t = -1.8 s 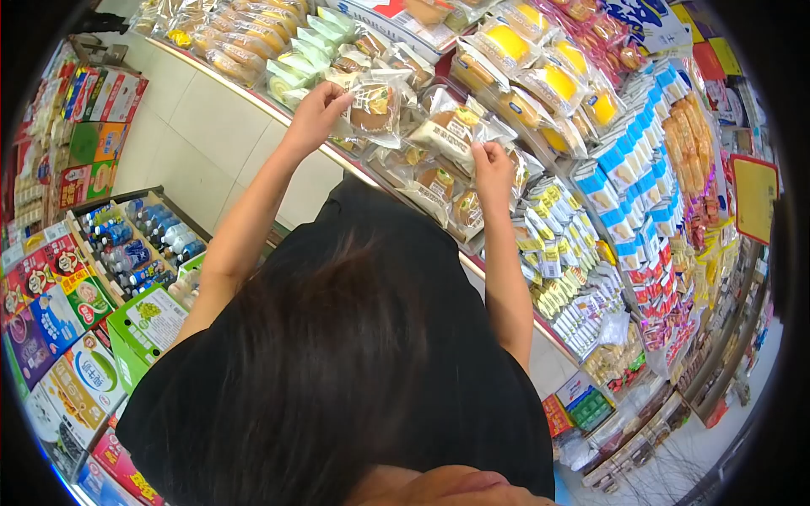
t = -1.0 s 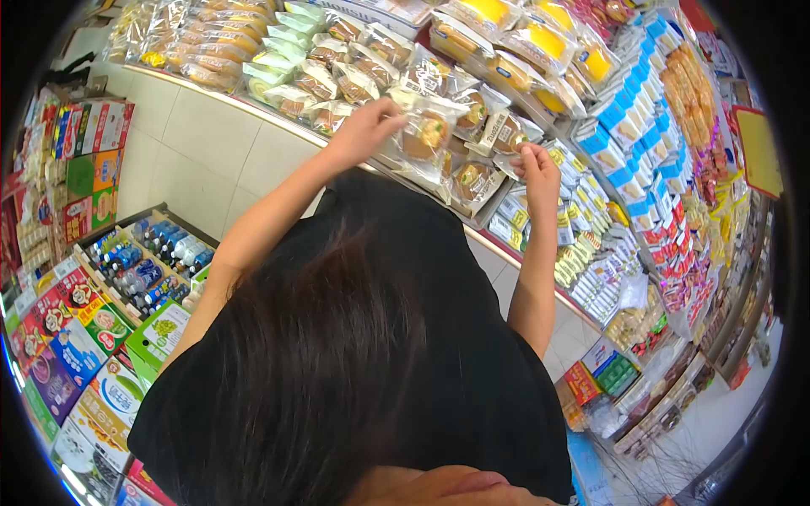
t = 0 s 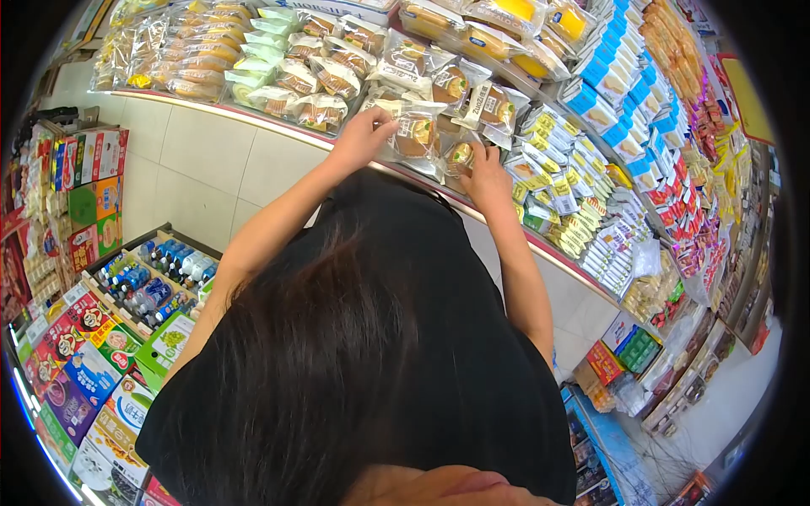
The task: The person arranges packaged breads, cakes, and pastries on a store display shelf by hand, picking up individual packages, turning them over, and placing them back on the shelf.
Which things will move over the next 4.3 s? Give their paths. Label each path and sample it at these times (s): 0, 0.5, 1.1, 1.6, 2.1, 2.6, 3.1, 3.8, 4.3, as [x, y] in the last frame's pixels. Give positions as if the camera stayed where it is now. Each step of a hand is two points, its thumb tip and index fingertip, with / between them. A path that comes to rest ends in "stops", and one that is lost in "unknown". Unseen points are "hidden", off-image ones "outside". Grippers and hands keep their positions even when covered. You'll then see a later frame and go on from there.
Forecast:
brown round cake in clear and cream wrapper: [414, 134] [429, 145] [480, 157] [483, 156] [470, 164] stops
brown cake in Zuozi wrapper: [321, 111] [321, 111] [321, 111] [321, 111] [321, 111] [321, 111] [321, 111] [337, 90] [385, 128]
left hand: [396, 126]/[388, 128] [414, 136]/[405, 136] [476, 161]/[462, 150] [474, 152]/[460, 145] [455, 148]/[448, 140] [309, 112]/[304, 99] [304, 101]/[301, 97] [293, 80]/[301, 85] [352, 114]/[364, 117]
right hand: [464, 175]/[475, 146] [471, 180]/[477, 152] [500, 171]/[516, 150] [477, 170]/[490, 141] [478, 172]/[492, 144] [476, 152]/[479, 130] [480, 160]/[482, 139] [457, 127]/[456, 108] [408, 122]/[401, 124]

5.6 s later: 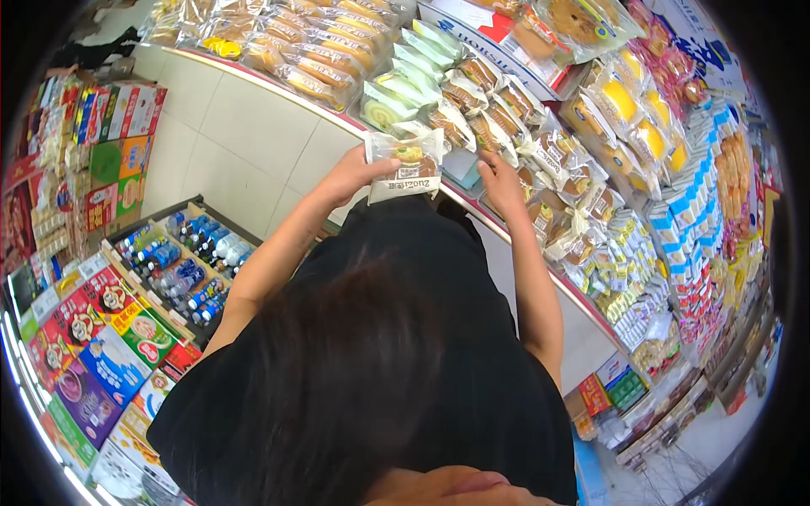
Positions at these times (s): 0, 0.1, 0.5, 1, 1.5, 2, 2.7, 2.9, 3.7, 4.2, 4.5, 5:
brown cake in Zuozi wrapper: [405, 164] [414, 166] [475, 177] [484, 177] [468, 170] [460, 170] [470, 174] stops
left hand: [397, 163]/[399, 150] [407, 164]/[411, 150] [453, 181]/[450, 168] [458, 201]/[452, 175] [447, 176]/[441, 152] [444, 179]/[439, 159] [401, 113]/[407, 99] [393, 120]/[402, 108] [397, 105]/[402, 90] [392, 116]/[399, 93] [400, 109]/[407, 86] [399, 117]/[407, 95]
right hand: [482, 163]/[487, 149] [477, 168]/[476, 158] [483, 179]/[481, 177] [494, 183]/[506, 176] [475, 178]/[484, 157] [469, 177]/[478, 158] [498, 207]/[501, 199] [495, 213]/[498, 205] [488, 212]/[490, 205] stops

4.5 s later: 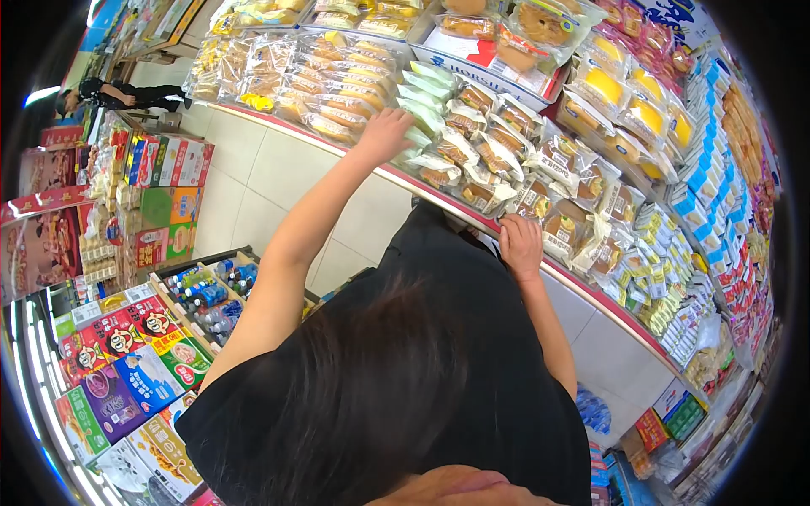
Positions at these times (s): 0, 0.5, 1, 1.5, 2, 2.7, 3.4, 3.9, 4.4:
left hand: [409, 142]/[412, 120] [409, 148]/[413, 128] [418, 125]/[418, 109] [424, 111]/[419, 97] [420, 119]/[422, 99] [416, 121]/[416, 105] [426, 107]/[429, 86] [429, 110]/[432, 86] [433, 108]/[437, 82]
right hand: [505, 228]/[506, 222] [505, 227]/[506, 222] [505, 228]/[506, 222] [505, 228]/[506, 222] [502, 228]/[501, 219] [502, 227]/[501, 217] [503, 241]/[504, 228] [472, 297]/[473, 293] [466, 301]/[467, 299]

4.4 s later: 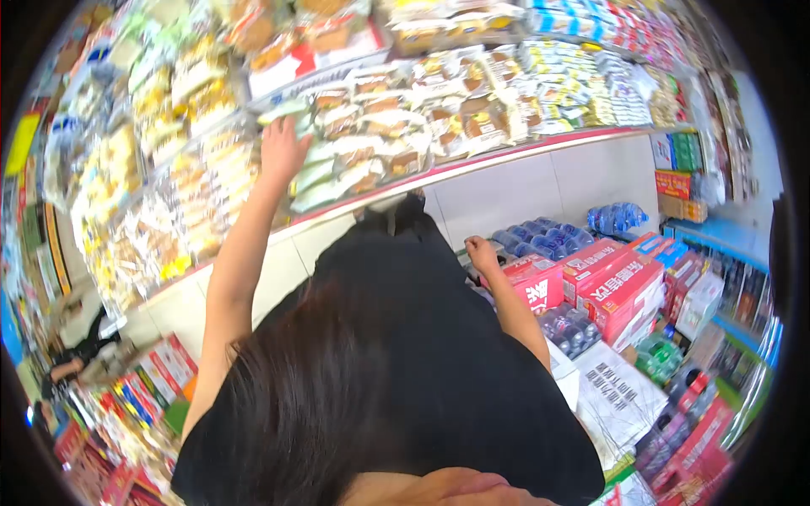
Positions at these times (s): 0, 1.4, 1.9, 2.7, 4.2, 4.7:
left hand: [307, 137]/[291, 115] [308, 144]/[287, 117] [312, 140]/[290, 113] [312, 140]/[294, 112] [296, 303]/[276, 296] [319, 312]/[319, 312]
right hand: [468, 241]/[467, 240] [450, 269]/[449, 270] [447, 270]/[446, 270] [461, 258]/[458, 262] [468, 201]/[466, 198] [466, 198]/[462, 197]

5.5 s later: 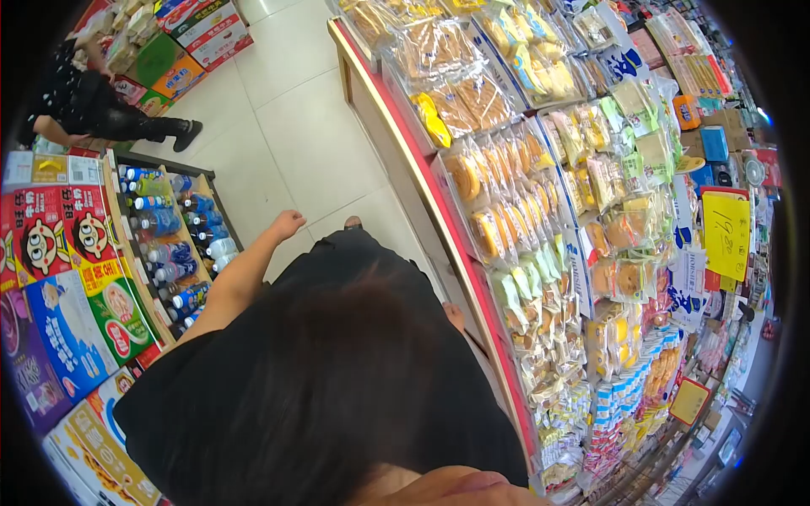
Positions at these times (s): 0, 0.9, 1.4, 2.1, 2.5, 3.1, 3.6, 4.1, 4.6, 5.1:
left hand: [306, 220]/[301, 220] [276, 208]/[274, 211] [322, 138]/[318, 143] [325, 83]/[322, 86] [378, 65]/[376, 72] [427, 40]/[440, 18] [427, 32]/[429, 25] [447, 21]/[456, 15] [491, 39]/[519, 28] [539, 48]/[552, 46]
right hand: [444, 304]/[442, 302] [431, 256]/[429, 261] [436, 241]/[434, 253] [376, 216]/[374, 220] [378, 236]/[375, 238] [365, 274]/[362, 276] [385, 214]/[383, 216] [362, 219]/[360, 221] [361, 197]/[360, 198] [350, 196]/[348, 199]

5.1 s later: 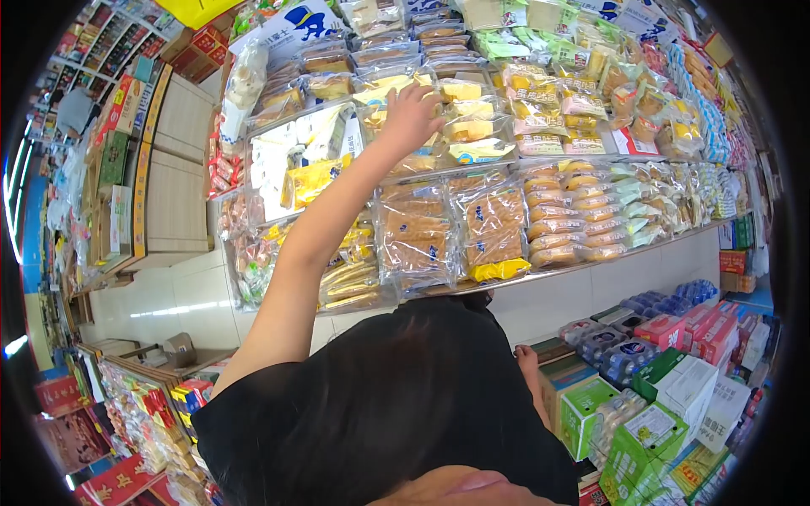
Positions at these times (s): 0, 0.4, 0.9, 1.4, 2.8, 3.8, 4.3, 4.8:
left hand: [443, 121]/[438, 100] [454, 96]/[457, 89] [451, 84]/[453, 59] [461, 76]/[454, 72] [469, 101]/[468, 92] [417, 244]/[417, 238] [424, 258]/[423, 249] [522, 255]/[521, 245]
right hand: [516, 347]/[516, 346] [512, 352]/[509, 351] [509, 351]/[507, 350] [509, 349]/[507, 349] [506, 352]/[505, 352] [514, 331]/[512, 333] [522, 328]/[522, 329] [566, 313]/[563, 313]

